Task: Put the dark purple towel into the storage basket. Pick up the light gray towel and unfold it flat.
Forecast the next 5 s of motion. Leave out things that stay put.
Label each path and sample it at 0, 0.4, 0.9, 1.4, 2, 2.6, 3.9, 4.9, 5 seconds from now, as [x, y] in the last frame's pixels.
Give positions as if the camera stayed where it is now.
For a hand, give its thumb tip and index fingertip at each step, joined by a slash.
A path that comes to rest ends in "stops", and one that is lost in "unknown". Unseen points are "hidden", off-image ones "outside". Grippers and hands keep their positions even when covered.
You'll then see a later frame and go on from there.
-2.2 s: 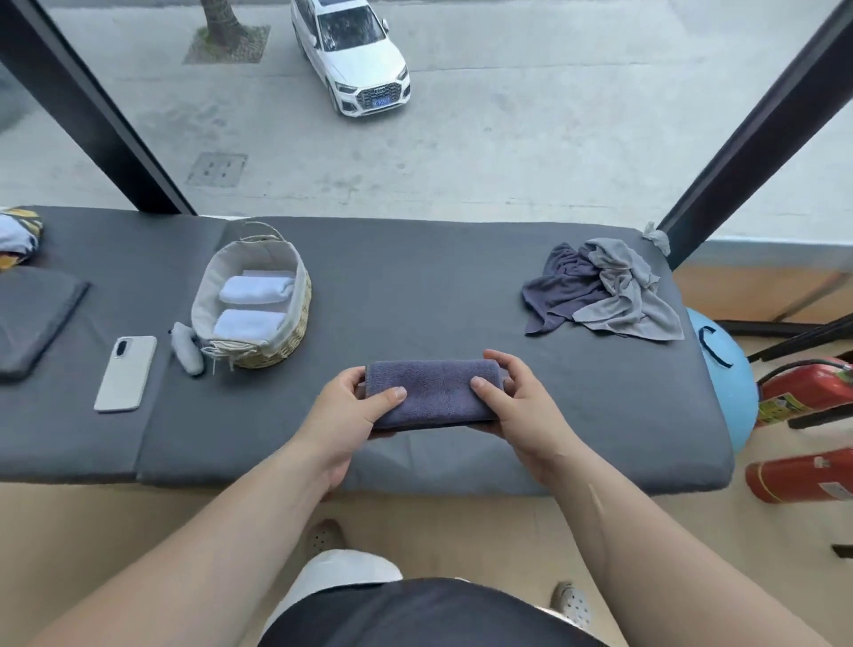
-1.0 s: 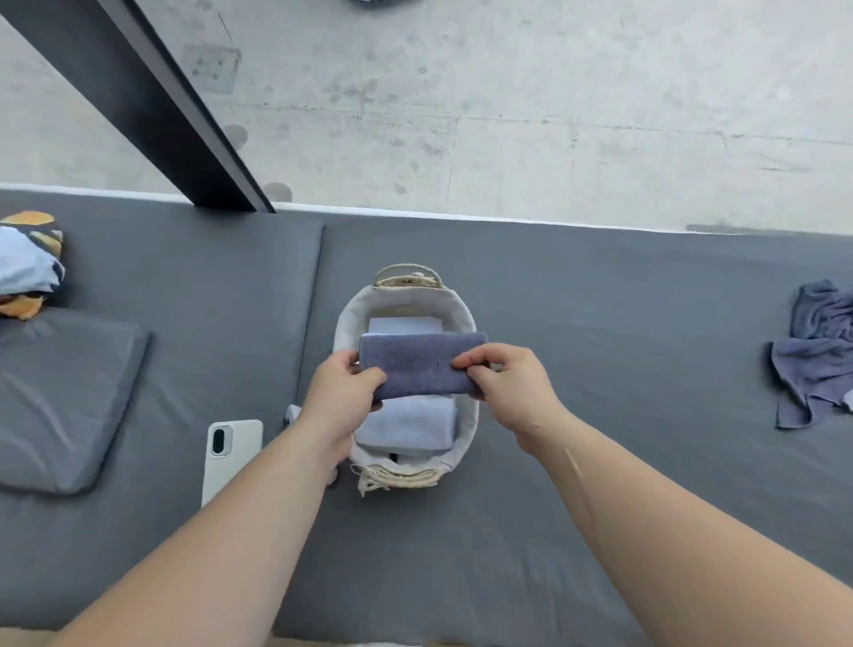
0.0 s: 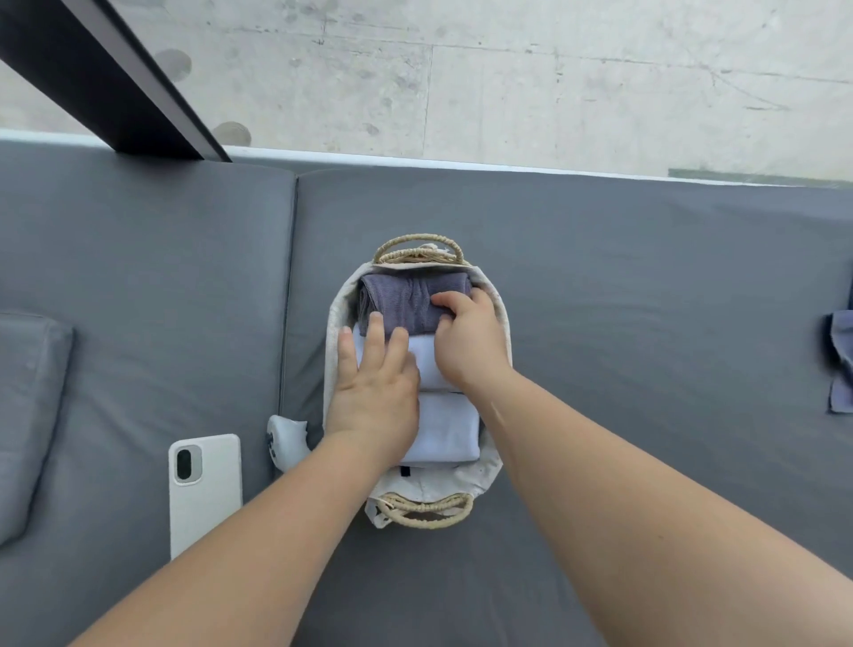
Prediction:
left hand: [405, 379]/[409, 346] [410, 375]/[409, 366] [416, 371]/[397, 303] [413, 349]/[399, 288] [433, 373]/[390, 293] [403, 416]/[391, 357] outside/[463, 560] outside outside
right hand: [451, 314]/[434, 296] [438, 326]/[429, 304] [429, 361]/[440, 307] [411, 366]/[425, 292] [428, 372]/[423, 304] [442, 433]/[439, 370] [717, 614]/[687, 510] outside outside

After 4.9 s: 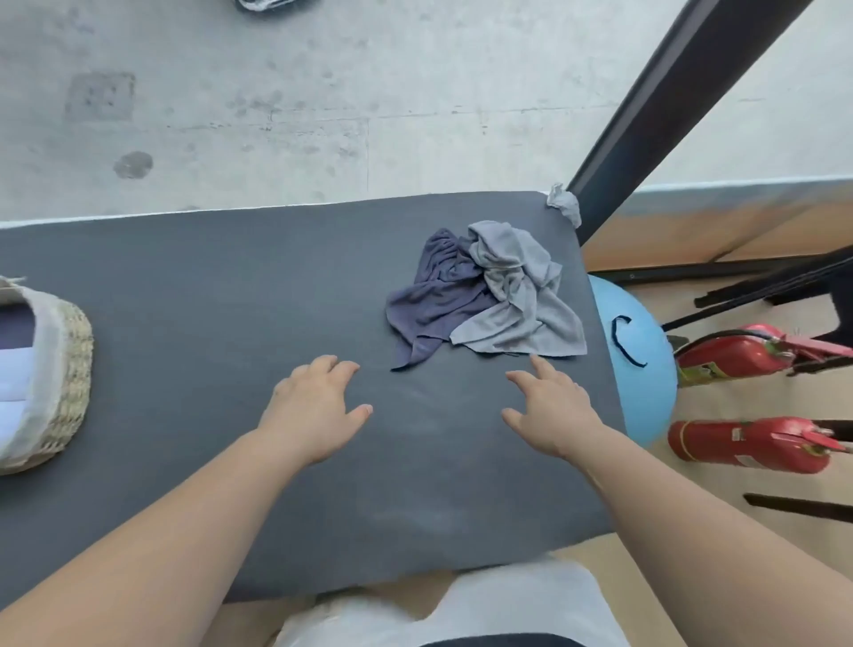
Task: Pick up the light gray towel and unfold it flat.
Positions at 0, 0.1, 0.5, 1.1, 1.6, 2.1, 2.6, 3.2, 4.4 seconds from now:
light gray towel: [520, 293] [520, 293] [520, 293] [514, 305] [502, 354] [475, 365] [398, 435] [221, 595] [411, 597]
left hand: [371, 401]/[355, 362] [407, 389]/[388, 354] [449, 371]/[437, 335] [455, 375]/[439, 350] [449, 408]/[444, 388] [414, 428]/[426, 420] [248, 481]/[278, 478] [243, 532]/[249, 545] [191, 576]/[206, 575]
right hand: [505, 410]/[511, 373] [511, 392]/[515, 357] [495, 373]/[493, 330] [498, 362]/[498, 361] [458, 414]/[458, 408] [454, 428]/[453, 384] [355, 470]/[372, 473] [264, 568]/[240, 578] [600, 561]/[635, 569]

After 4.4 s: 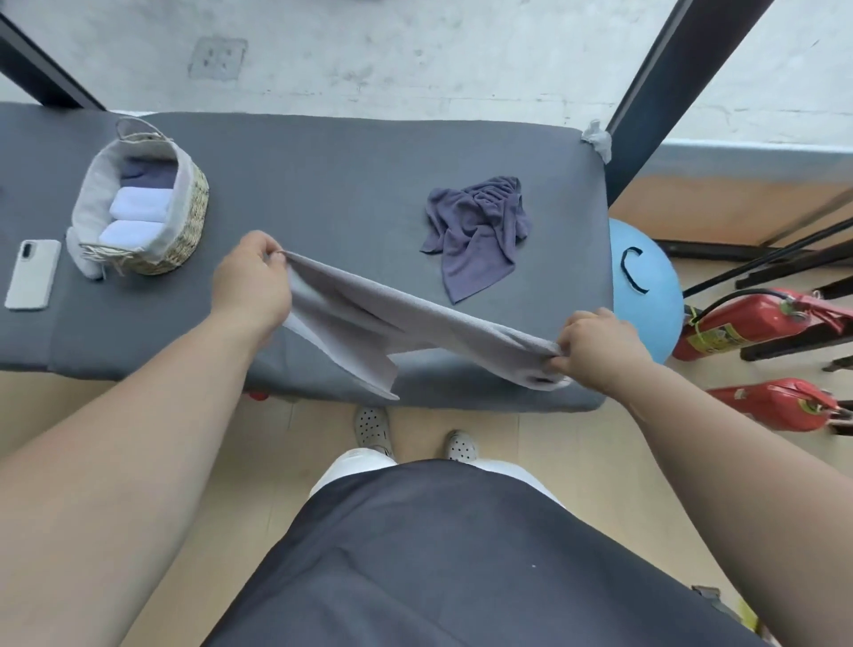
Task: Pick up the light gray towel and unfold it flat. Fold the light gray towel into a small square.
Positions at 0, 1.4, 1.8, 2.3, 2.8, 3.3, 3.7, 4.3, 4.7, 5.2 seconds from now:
light gray towel: [400, 327] [401, 337] [411, 314] [403, 307] [402, 304] [403, 306] [406, 311] [412, 307] [417, 308] [392, 302]
crumpled dark purple towel: [476, 233] [476, 233] [476, 233] [476, 233] [480, 184] [482, 199] stops
left hand: [274, 252]/[281, 259] [314, 275]/[311, 284] [321, 239]/[316, 243] [430, 297]/[412, 262] [442, 304]/[422, 264] [442, 304]/[421, 266] [442, 303]/[421, 265] [443, 302]/[421, 264] [391, 305]/[372, 269] [304, 328]/[284, 306]
right hand: [543, 355]/[568, 362] [506, 298]/[509, 308] [514, 253]/[519, 264] [458, 262]/[466, 242] [453, 211]/[462, 194] [482, 297]/[486, 284] [506, 271]/[525, 248] [482, 312]/[511, 285] [494, 312]/[523, 292] [324, 306]/[334, 288]

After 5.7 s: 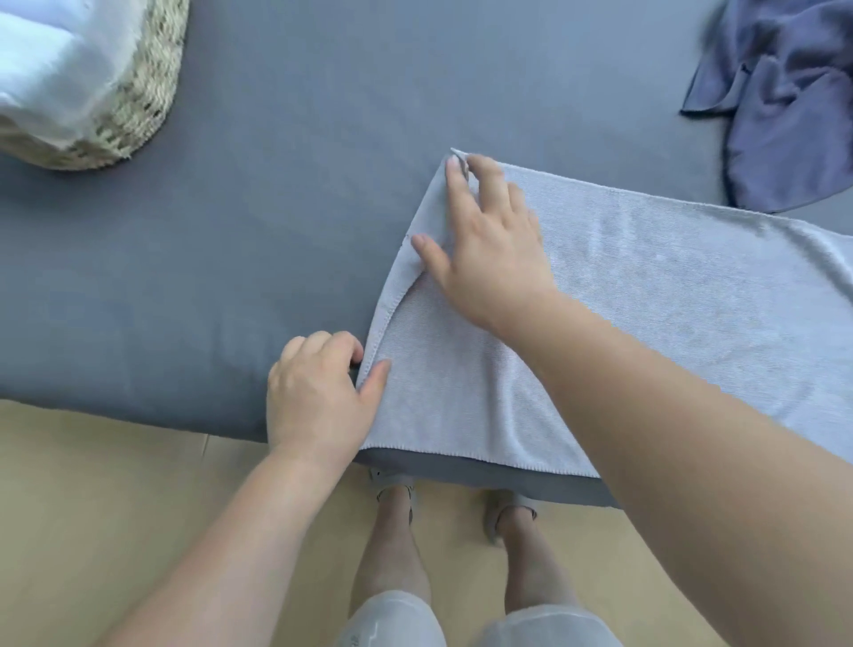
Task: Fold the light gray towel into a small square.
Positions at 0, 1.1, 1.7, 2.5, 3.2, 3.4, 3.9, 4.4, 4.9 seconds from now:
light gray towel: [626, 331] [678, 351] [721, 353] [759, 358] [750, 354] [728, 344] [537, 313] [533, 309] [625, 312]
left hand: [382, 365]/[354, 374] [574, 436]/[581, 426] [775, 464]/[776, 461] [841, 467]/[827, 446] [616, 412]/[589, 431] [578, 396]/[556, 416] [386, 365]/[365, 391] [607, 465]/[595, 429] [671, 457]/[677, 466]
right hand: [419, 231]/[456, 162] [621, 173]/[621, 167] [802, 253]/[799, 220] [821, 323]/[814, 296] [608, 300]/[622, 273] [583, 280]/[600, 254] [436, 268]/[440, 213] [621, 286]/[621, 248] [751, 228]/[730, 193]

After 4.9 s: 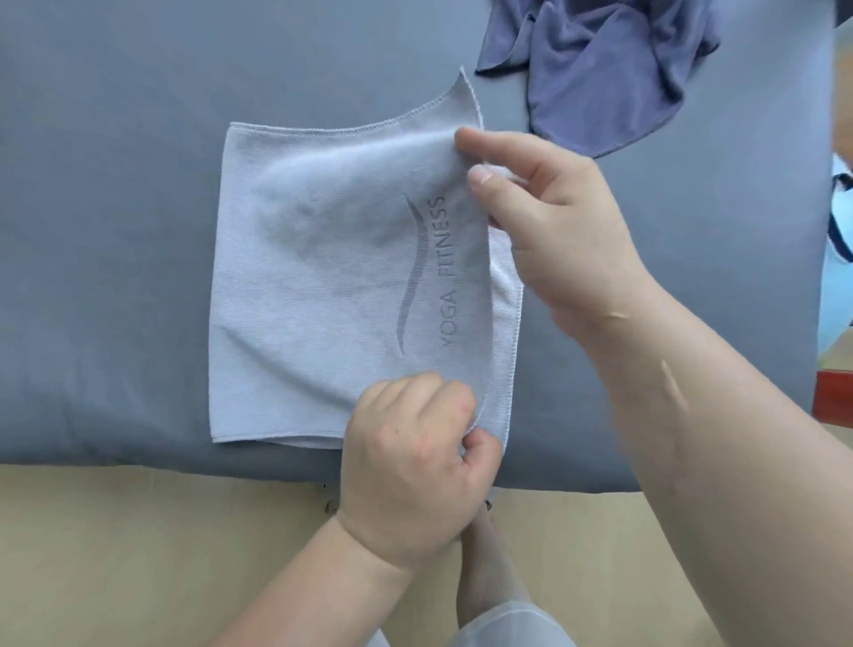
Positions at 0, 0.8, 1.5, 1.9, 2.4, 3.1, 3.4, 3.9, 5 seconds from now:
light gray towel: [363, 280] [384, 295] [387, 289] [389, 292] [393, 297] [391, 370] [389, 346] [398, 304] [405, 303]
left hand: [446, 424]/[440, 433] [474, 468]/[476, 465] [373, 438]/[370, 436] [345, 446]/[352, 452] [303, 458]/[311, 436] [270, 488]/[266, 497] [259, 359]/[264, 363] [288, 222]/[279, 230] [377, 322]/[302, 240]
right hand: [477, 175]/[461, 142] [529, 259]/[522, 228] [457, 456]/[469, 440] [498, 446]/[486, 455] [520, 452]/[512, 453] [510, 498]/[509, 511] [519, 361]/[511, 371] [528, 235]/[517, 239] [464, 313]/[483, 239]

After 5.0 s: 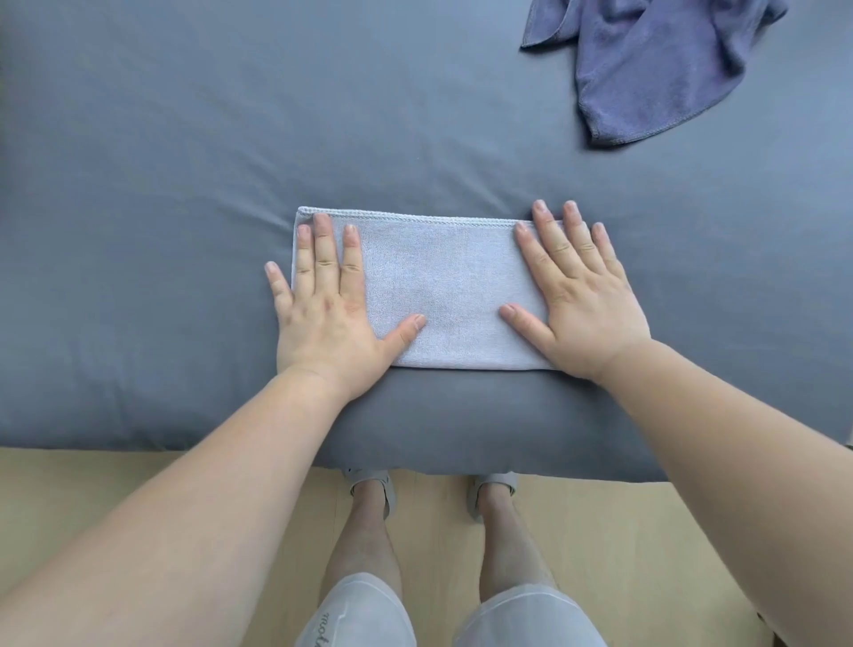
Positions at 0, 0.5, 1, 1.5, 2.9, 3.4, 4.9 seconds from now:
light gray towel: [446, 292] [439, 289] [438, 290] [457, 293] [523, 295] [515, 294] [492, 356]
left hand: [420, 312]/[343, 229] [334, 317]/[272, 259] [325, 269]/[306, 273] [368, 274]/[357, 228] [534, 332]/[491, 248] [527, 320]/[473, 246] [459, 323]/[451, 259]
right hand: [507, 302]/[526, 226] [404, 301]/[454, 226] [396, 305]/[453, 234] [431, 279]/[449, 229] [577, 334]/[578, 257] [526, 317]/[537, 252] [536, 366]/[586, 286]

